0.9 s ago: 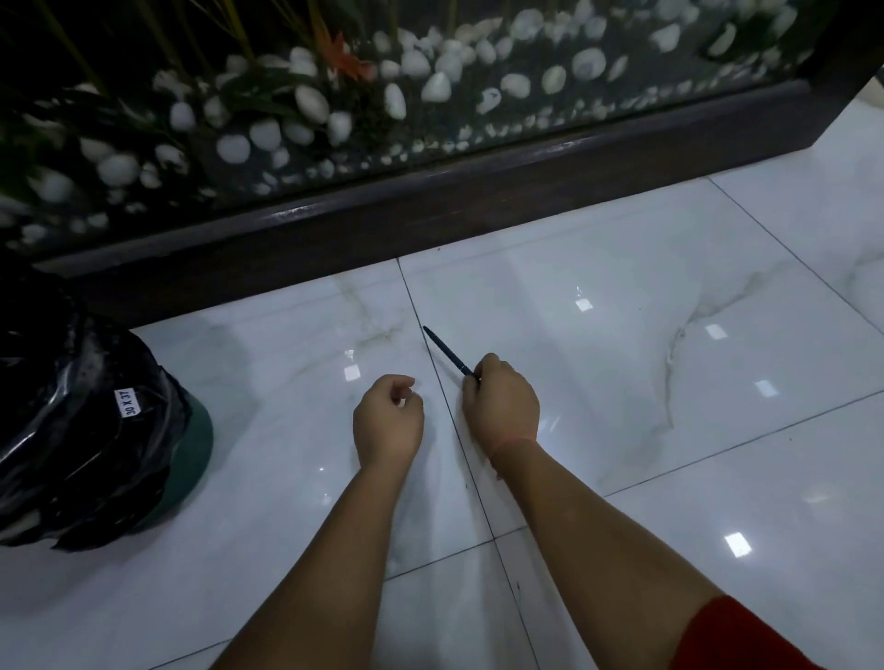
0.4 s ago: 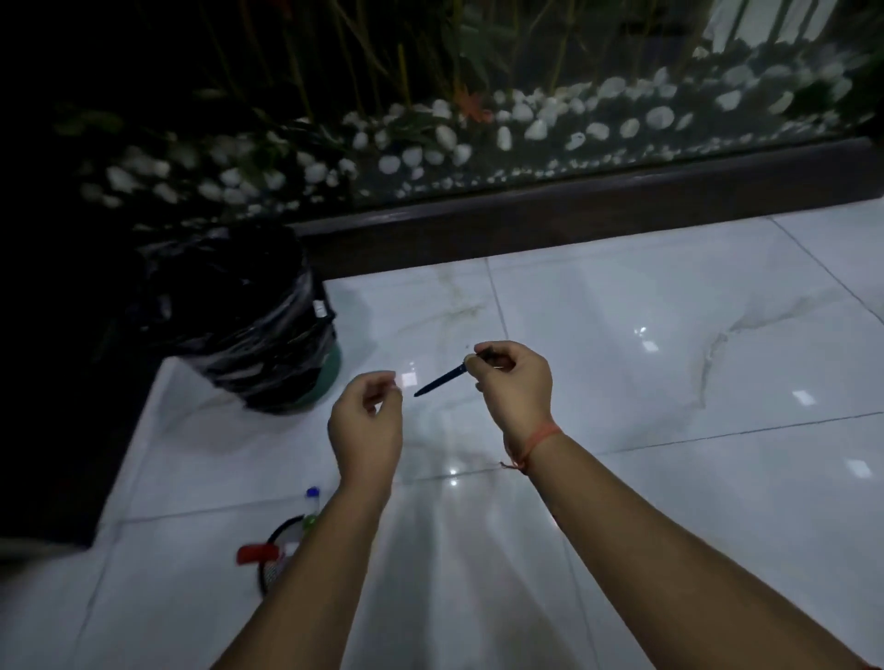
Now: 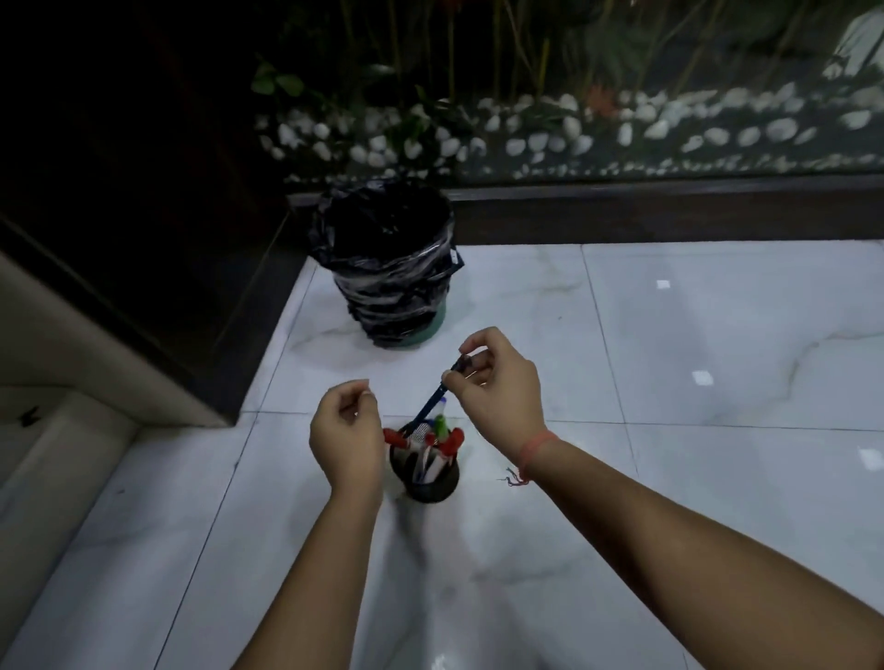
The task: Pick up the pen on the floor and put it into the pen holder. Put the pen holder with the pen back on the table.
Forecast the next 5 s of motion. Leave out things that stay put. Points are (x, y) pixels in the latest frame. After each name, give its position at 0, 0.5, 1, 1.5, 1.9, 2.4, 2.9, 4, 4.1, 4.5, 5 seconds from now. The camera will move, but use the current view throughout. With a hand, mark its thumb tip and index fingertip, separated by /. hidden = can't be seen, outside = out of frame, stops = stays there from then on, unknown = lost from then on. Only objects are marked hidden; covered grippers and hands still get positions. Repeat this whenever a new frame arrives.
dark blue pen: (435, 397) (413, 455) (414, 452) (421, 437) (461, 399) (522, 272) hidden hidden hidden hidden hidden
black mesh pen holder with markers: (425, 463) (425, 463) (416, 460) (419, 456) (461, 424) (516, 320) hidden hidden hidden hidden hidden
left hand: (365, 396)/(368, 382) (359, 453)/(360, 436) (354, 456)/(352, 441) (351, 461)/(354, 446) (376, 420)/(380, 409) (408, 323)/(413, 307) unknown
right hand: (449, 373)/(463, 355) (447, 424)/(433, 393) (384, 500)/(438, 435) (393, 478)/(439, 419) (442, 445)/(472, 391) (483, 358)/(543, 284) unknown

